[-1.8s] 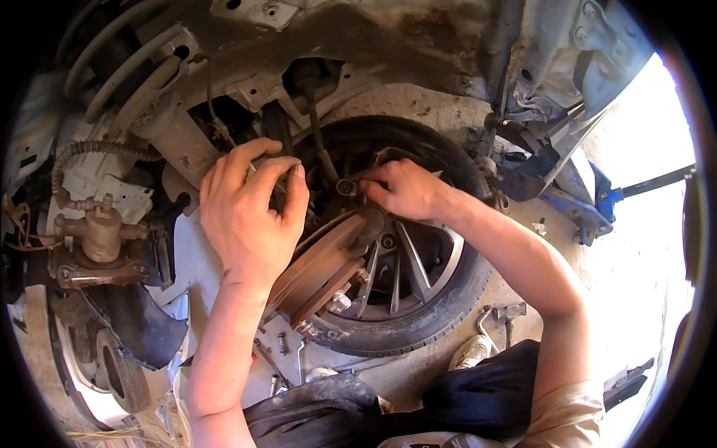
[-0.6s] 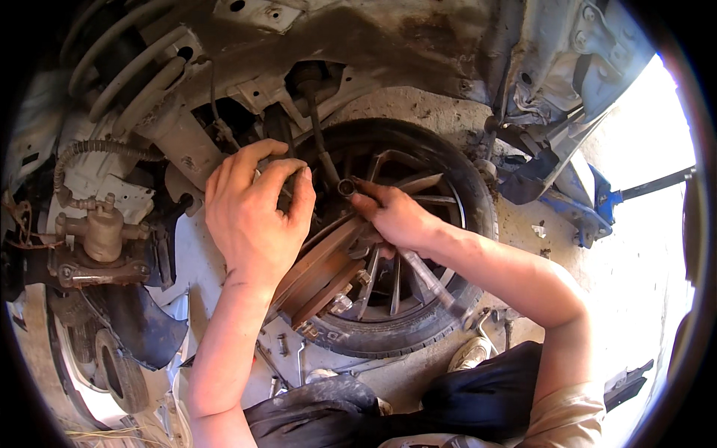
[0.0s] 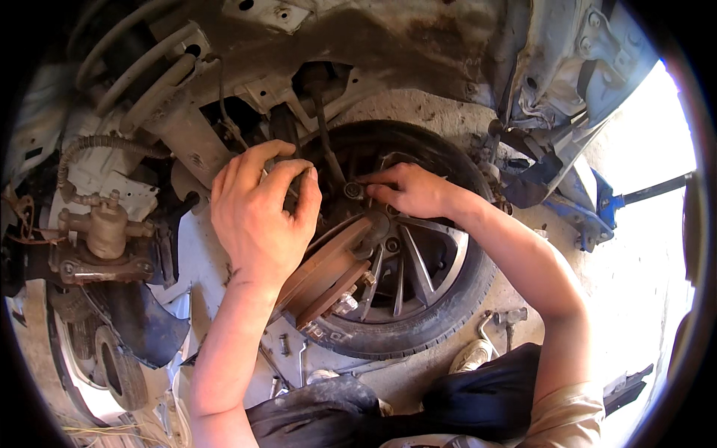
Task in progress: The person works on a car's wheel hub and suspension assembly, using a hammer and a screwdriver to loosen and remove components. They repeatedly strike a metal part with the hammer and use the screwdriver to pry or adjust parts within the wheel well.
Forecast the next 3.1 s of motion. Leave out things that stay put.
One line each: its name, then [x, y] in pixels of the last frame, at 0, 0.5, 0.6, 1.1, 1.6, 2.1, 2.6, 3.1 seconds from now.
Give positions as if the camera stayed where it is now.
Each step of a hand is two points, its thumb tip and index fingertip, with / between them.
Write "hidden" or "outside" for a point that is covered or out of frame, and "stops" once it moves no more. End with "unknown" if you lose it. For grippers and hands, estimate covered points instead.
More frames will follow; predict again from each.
long silver ring wrench: [419, 202] [420, 258] [414, 260] [406, 255] [412, 256] [418, 257] stops
left hand: [308, 174]/[302, 168] [306, 174]/[299, 168] [303, 175]/[297, 169] [291, 175]/[284, 168] [289, 179]/[284, 173] [314, 172]/[309, 164] [309, 175]/[303, 172] [309, 174]/[303, 169]
right hand: [371, 190]/[360, 181] [362, 202]/[356, 192] [359, 200]/[356, 188] [350, 195]/[348, 179] [356, 199]/[347, 188] [375, 198]/[369, 187] [362, 201]/[360, 187] [359, 200]/[361, 189]

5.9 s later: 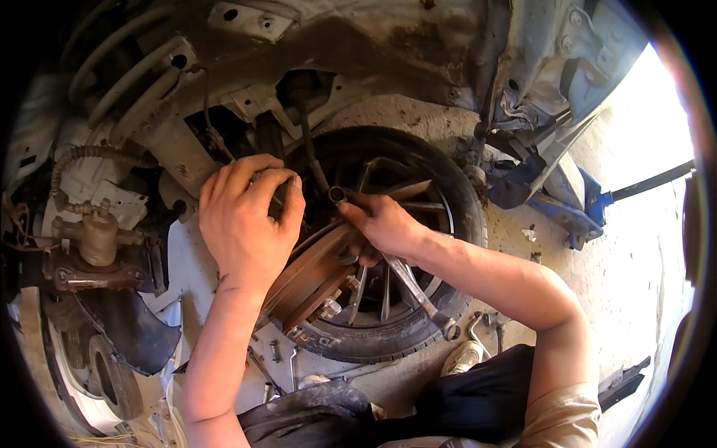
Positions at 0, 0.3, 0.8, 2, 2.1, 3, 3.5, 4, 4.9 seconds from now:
long silver ring wrench: [397, 265] [411, 254] [415, 225] [407, 256] [396, 262] [410, 206] [395, 265] [410, 254] [407, 256]
right hand: [341, 207]/[341, 204] [344, 207]/[344, 205] [360, 196]/[356, 191] [349, 204]/[347, 207] [346, 202]/[346, 204] [356, 191]/[357, 192] [345, 200]/[345, 204] [347, 202]/[345, 201] [346, 202]/[342, 211]

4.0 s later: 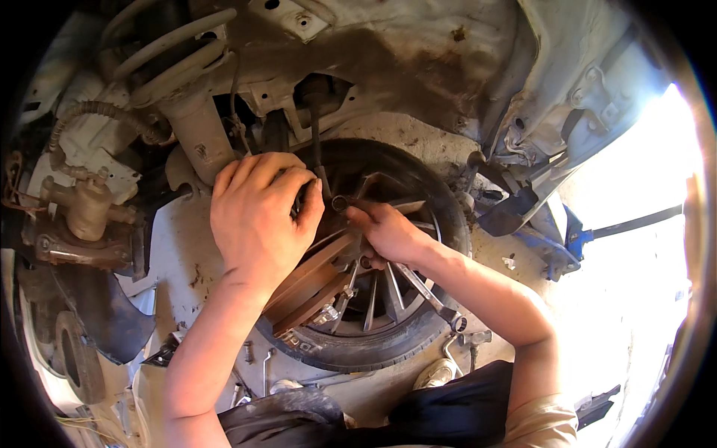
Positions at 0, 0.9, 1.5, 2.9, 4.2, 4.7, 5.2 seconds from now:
long silver ring wrench: [402, 269] [400, 270] [413, 228] [414, 215] [387, 276] [409, 265] [416, 249]
right hand: [349, 211]/[344, 209] [348, 211]/[341, 219] [364, 206]/[357, 200] [366, 204]/[358, 197] [346, 210]/[342, 212] [352, 208]/[351, 212] [365, 205]/[360, 206]

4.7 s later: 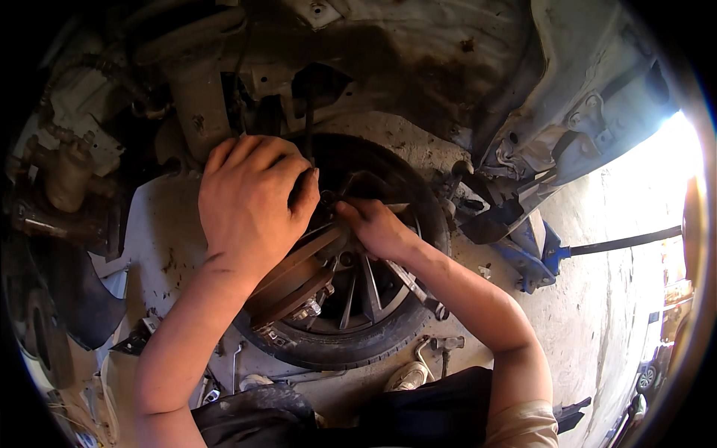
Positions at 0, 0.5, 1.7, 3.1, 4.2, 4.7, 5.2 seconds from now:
long silver ring wrench: [392, 265] [400, 251] [384, 270] [391, 263] hidden [380, 274] [380, 275]

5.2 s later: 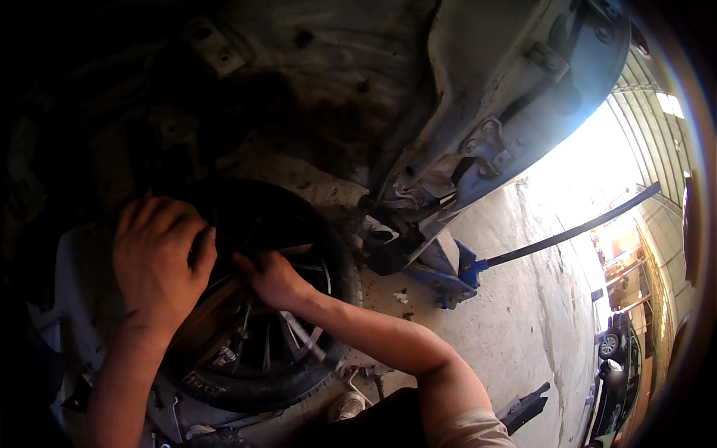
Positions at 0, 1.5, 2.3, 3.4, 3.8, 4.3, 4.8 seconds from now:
long silver ring wrench: [287, 316] [279, 319] [292, 299] [281, 310] [272, 321] [276, 314] [292, 307]
right hand: [234, 258]/[234, 250] [241, 254]/[241, 275] [253, 250]/[245, 246] [242, 254]/[242, 252] [238, 252]/[242, 265] [238, 250]/[241, 256] [241, 252]/[242, 254]

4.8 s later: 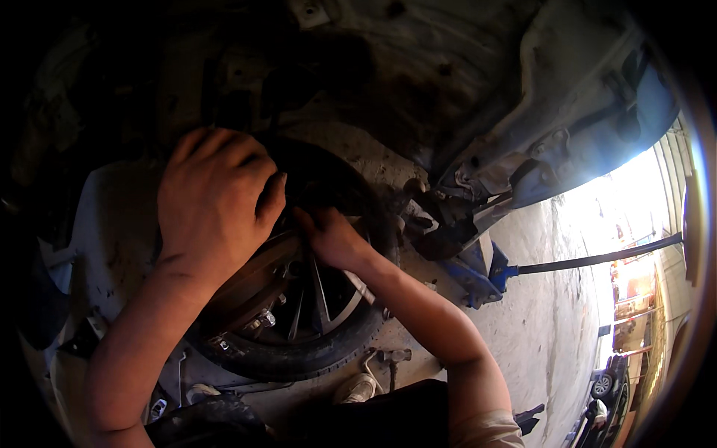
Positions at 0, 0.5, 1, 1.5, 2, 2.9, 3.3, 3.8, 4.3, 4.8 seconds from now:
long silver ring wrench: [348, 276] [344, 272] [342, 277] [348, 235] [347, 232] [347, 242] [344, 259] [341, 279] stops
left hand: [269, 175]/[257, 175] [268, 174]/[257, 174] [267, 175]/[256, 173] [269, 173]/[257, 173] [271, 173]/[259, 173] [263, 170]/[253, 171] [263, 175]/[254, 174] [265, 174]/[256, 174] [273, 179]/[262, 178] [289, 186]/[275, 184]
right hand: [293, 212]/[292, 215] [303, 210]/[294, 212] [287, 212]/[285, 217] [296, 210]/[291, 202] [298, 209]/[295, 204] [314, 213]/[322, 220] [292, 249]/[304, 242] [267, 208]/[290, 202] [281, 212]/[287, 202] [285, 219]/[294, 215]

